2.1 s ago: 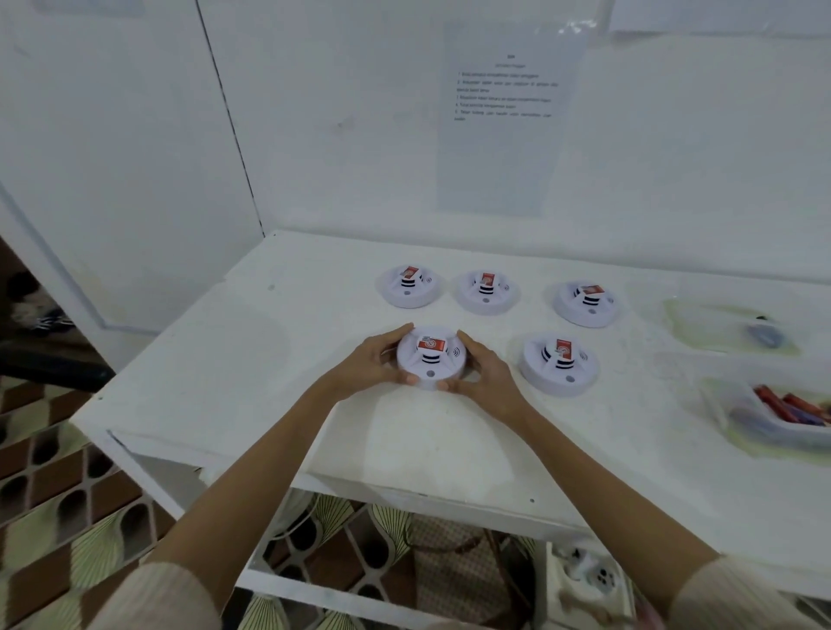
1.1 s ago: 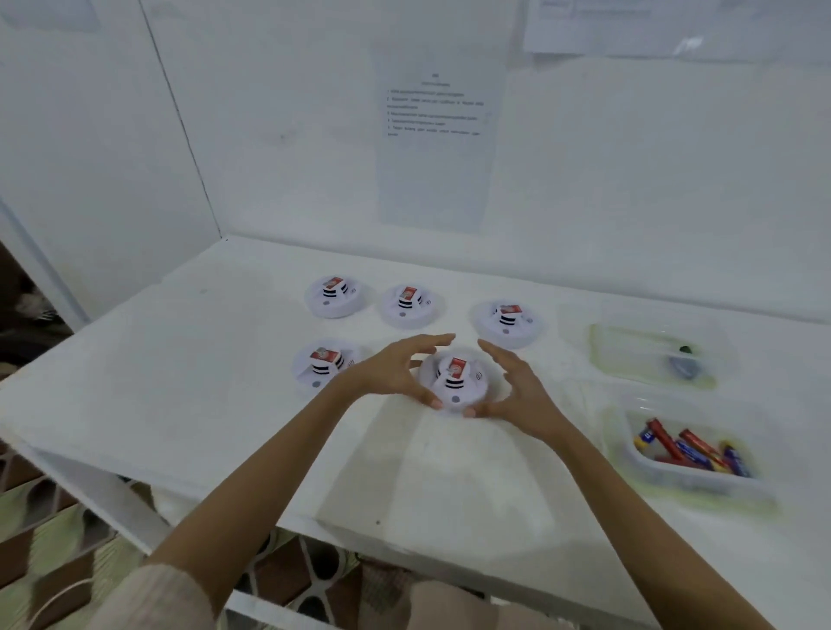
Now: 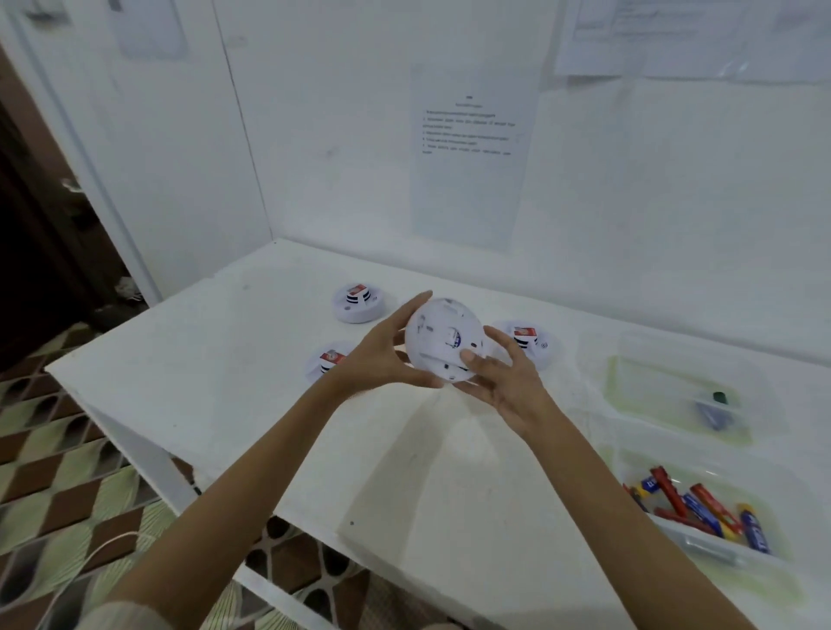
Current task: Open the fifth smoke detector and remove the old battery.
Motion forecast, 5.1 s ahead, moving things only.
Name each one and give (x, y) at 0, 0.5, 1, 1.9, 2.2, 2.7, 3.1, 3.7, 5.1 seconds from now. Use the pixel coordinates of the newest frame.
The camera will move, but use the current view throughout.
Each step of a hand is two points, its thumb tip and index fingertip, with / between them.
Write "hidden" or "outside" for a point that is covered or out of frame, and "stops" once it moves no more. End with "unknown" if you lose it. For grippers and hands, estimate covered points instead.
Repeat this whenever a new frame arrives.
round white smoke detector: (444, 339) (449, 340) (448, 343) (445, 351) (443, 354) (411, 341) (418, 341) (489, 343) (692, 408)
white detector cover plate: (449, 338) (449, 339) (450, 342) (449, 350) (450, 354) (482, 350) (465, 403) (485, 433) (485, 433)
blue and yellow battery: hidden hidden hidden hidden hidden (421, 347) (427, 349) (499, 350) (719, 426)
black battery: hidden hidden hidden hidden hidden (433, 353) (440, 353) (511, 356) (727, 442)
left hand: (440, 383)/(433, 300) (453, 386)/(448, 300) (448, 386)/(451, 304) (446, 391)/(453, 311) (445, 398)/(453, 313) (406, 390)/(417, 305) (412, 390)/(427, 302) (479, 397)/(495, 306) (691, 464)/(725, 367)
right hand: (461, 352)/(477, 330) (447, 354)/(465, 314) (441, 364)/(454, 314) (441, 375)/(447, 321) (447, 376)/(439, 325) (464, 368)/(484, 332) (460, 433)/(468, 381) (547, 356)/(554, 313) (673, 438)/(737, 347)

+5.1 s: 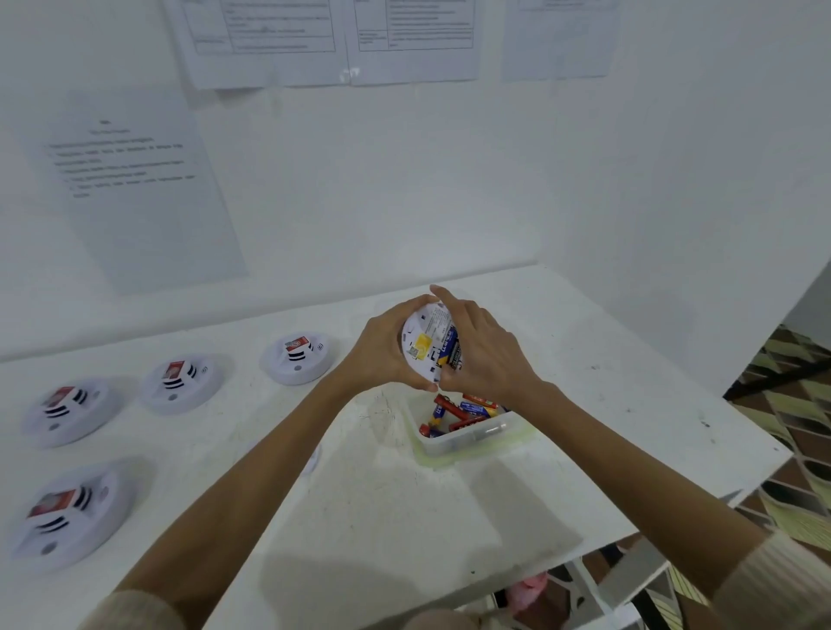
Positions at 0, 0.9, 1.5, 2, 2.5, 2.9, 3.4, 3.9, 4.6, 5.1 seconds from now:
round white smoke detector: (432, 342) (423, 333) (427, 327) (424, 333) (430, 329) (427, 331) (432, 331) (430, 332) (434, 339) (434, 367)
blue and yellow battery: (447, 347) (454, 415) stops
black battery: (457, 355) (444, 338) (449, 330) (444, 337) (451, 332) (449, 336) (455, 332) (450, 338) (441, 315) (427, 343)
left hand: (445, 384)/(435, 302) (429, 375)/(423, 298) (435, 373)/(421, 292) (431, 376)/(420, 299) (440, 374)/(428, 295) (438, 374)/(426, 296) (443, 377)/(425, 298) (443, 375)/(426, 295) (429, 380)/(423, 293) (429, 405)/(431, 316)
right hand: (431, 370)/(435, 285) (476, 371)/(446, 347) (458, 316)/(451, 313) (443, 357)/(443, 321) (442, 354)/(444, 306) (437, 361)/(442, 306) (444, 334)/(448, 316) (450, 314)/(450, 320) (441, 330)/(442, 305) (437, 351)/(449, 312)

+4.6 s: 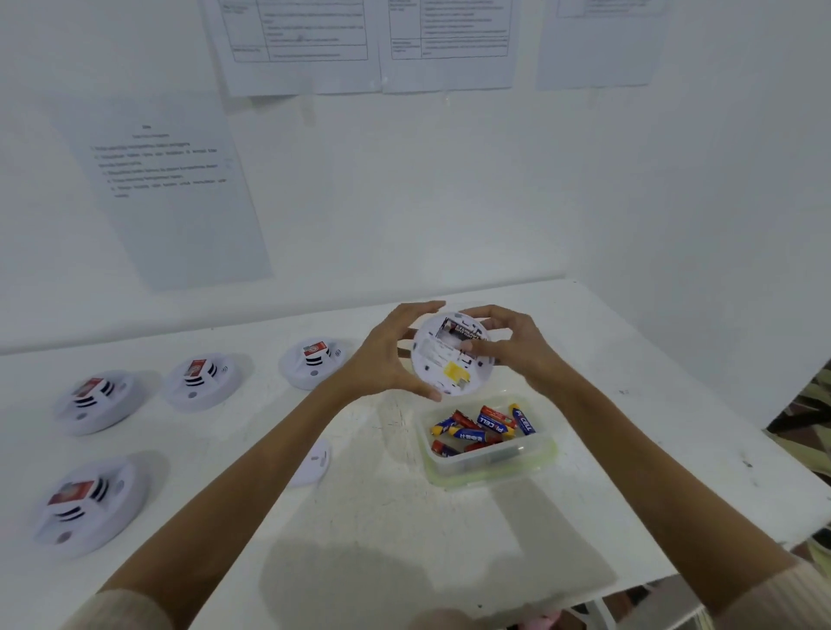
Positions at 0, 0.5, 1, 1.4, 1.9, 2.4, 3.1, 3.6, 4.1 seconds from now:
round white smoke detector: (452, 353) (450, 383) (453, 375) (449, 354) (445, 350) (440, 346) (445, 351) (444, 350) (442, 341)
black battery: (460, 330) (444, 358) (448, 349) (445, 331) (443, 327) (441, 325) (439, 329) (484, 321) (477, 422)
left hand: (444, 396)/(442, 305) (442, 422)/(450, 329) (446, 420)/(447, 331) (459, 398)/(446, 315) (464, 392)/(442, 312) (465, 386)/(436, 313) (457, 391)/(441, 311) (446, 396)/(435, 314) (451, 387)/(427, 312)
right hand: (459, 344)/(462, 318) (454, 366)/(469, 326) (458, 356)/(471, 320) (434, 341)/(456, 313) (429, 339)/(448, 315) (421, 338)/(449, 306) (435, 332)/(427, 326) (487, 306)/(479, 304) (481, 336)/(469, 334)

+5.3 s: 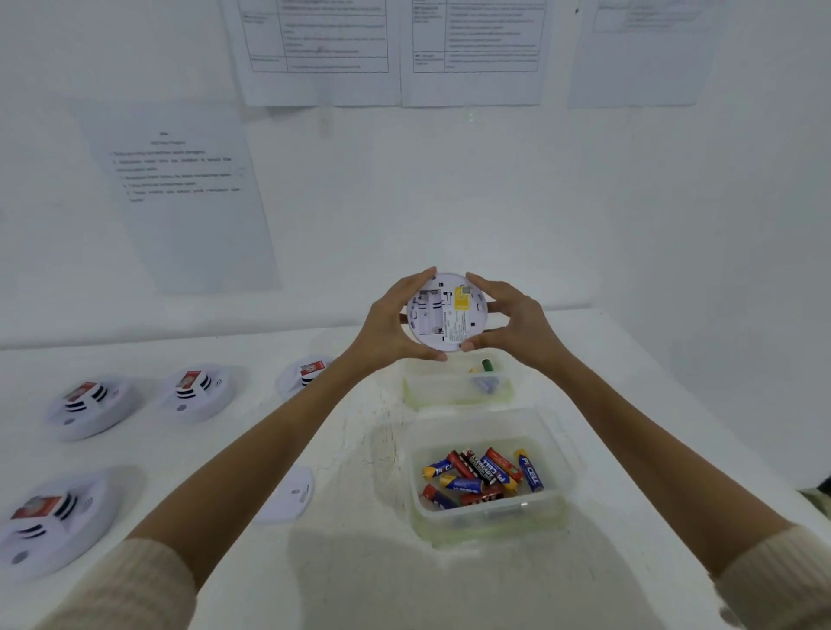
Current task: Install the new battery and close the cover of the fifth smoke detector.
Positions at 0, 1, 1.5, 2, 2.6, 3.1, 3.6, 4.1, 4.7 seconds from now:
round white smoke detector: (447, 312) (421, 322) (434, 314) (434, 318) (434, 323) (435, 318) (422, 309) (417, 326) (426, 321)
blue and yellow battery: (483, 381) (458, 368) (428, 297) (429, 318) (429, 326) (429, 322) (412, 310) (407, 327) (420, 325)
green battery: (488, 368) (488, 368) (488, 368) (488, 368) (488, 368) (488, 368) (488, 368) (468, 357) (432, 297)
left hand: (446, 359)/(431, 274) (428, 359)/(409, 293) (441, 349)/(425, 280) (441, 355)/(426, 285) (441, 363)/(426, 291) (441, 357)/(428, 285) (421, 349)/(410, 277) (415, 366)/(406, 295) (427, 359)/(416, 290)
right hand: (460, 351)/(467, 274) (467, 370)/(454, 367) (426, 296)/(426, 282) (421, 296)/(420, 292) (419, 306)/(421, 300) (420, 302)/(424, 301) (460, 291)/(467, 299) (464, 372)/(457, 360) (425, 309)/(426, 299)

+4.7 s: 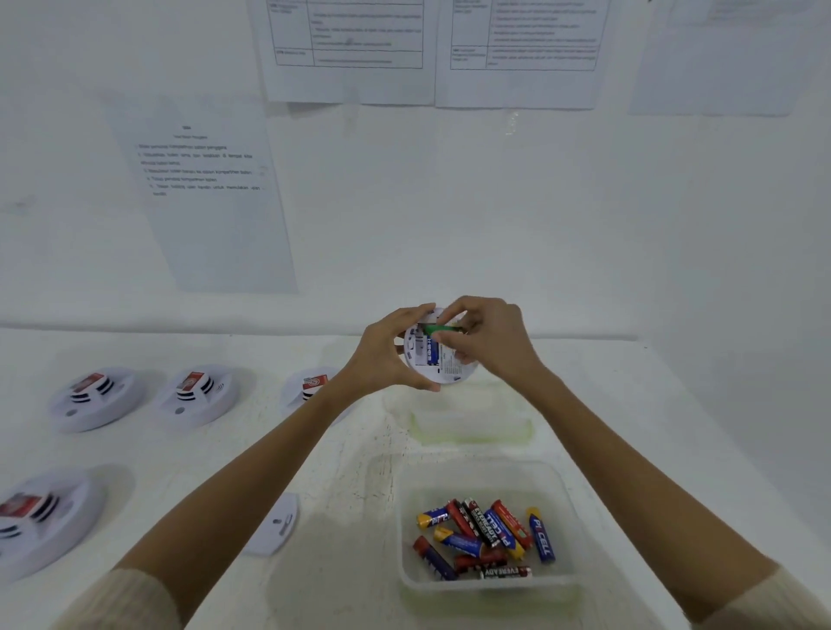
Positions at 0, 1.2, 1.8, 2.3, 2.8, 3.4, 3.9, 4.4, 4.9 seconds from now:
round white smoke detector: (440, 346) (437, 331) (430, 332) (319, 397) (183, 456) (113, 519) (123, 494) (110, 491) (115, 488)
white detector cover plate: (271, 523) (271, 523) (271, 523) (271, 523) (271, 523) (271, 523) (260, 518) (282, 445) (156, 468)
blue and yellow battery: (434, 349) (428, 330) (420, 331) (305, 394) (165, 454) (96, 516) (106, 495) (93, 492) hidden
green battery: (441, 329) (417, 330) (408, 333) (284, 400) (120, 467) (34, 533) (52, 507) (34, 506) hidden
left hand: (437, 390)/(432, 310) (437, 378)/(426, 295) (431, 380)/(420, 292) (313, 454)/(299, 347) (183, 532)/(182, 393) (91, 601)/(116, 446) (109, 567)/(114, 438) (94, 570)/(104, 434) (105, 568)/(116, 420)
right hand: (438, 336)/(440, 324) (413, 346)/(413, 321) (407, 337)/(409, 312) (334, 451)/(320, 381) (195, 524)/(188, 439) (125, 594)/(124, 495) (194, 556)/(255, 451) (226, 479)/(243, 436) (87, 538)/(90, 496)

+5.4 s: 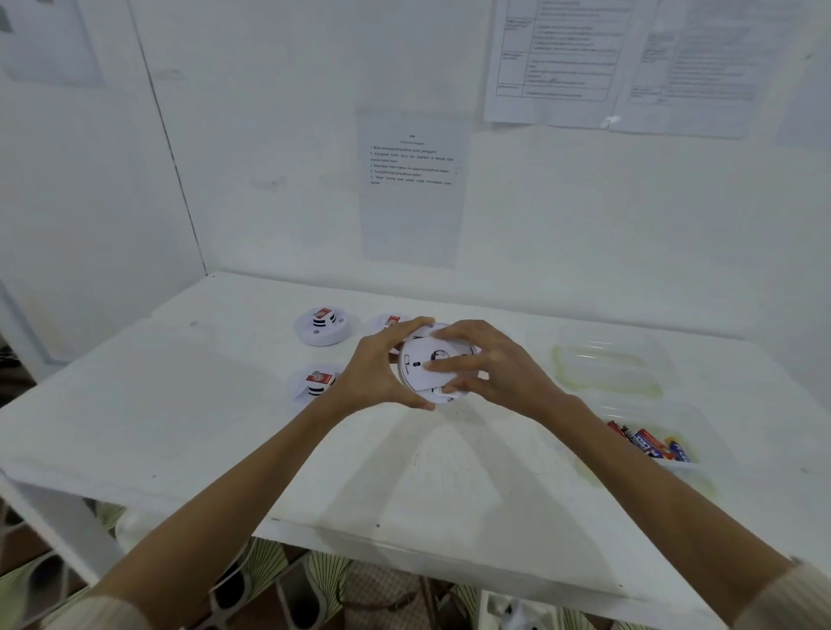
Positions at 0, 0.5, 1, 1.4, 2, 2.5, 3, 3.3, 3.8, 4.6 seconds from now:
round white smoke detector: (436, 362) (440, 350) (442, 351) (443, 358) (443, 345) (443, 337) (441, 339) (444, 338) (441, 335) (444, 322)
white detector cover plate: (439, 361) (443, 350) (445, 351) (445, 358) (445, 344) (445, 337) (443, 338) (446, 336) (441, 333) (445, 310)
left hand: (437, 406)/(433, 325) (444, 388)/(437, 308) (444, 389)/(438, 309) (444, 396)/(438, 316) (448, 382)/(439, 305) (447, 373)/(436, 300) (438, 377)/(435, 300) (448, 379)/(438, 299) (446, 373)/(432, 296) (444, 341)/(435, 288)
right hand: (442, 378)/(428, 362) (446, 376)/(442, 323) (450, 375)/(448, 321) (451, 382)/(446, 329) (434, 370)/(428, 334) (431, 364)/(435, 318) (438, 358)/(422, 332) (440, 361)/(425, 339) (429, 357)/(422, 327) (469, 343)/(462, 303)

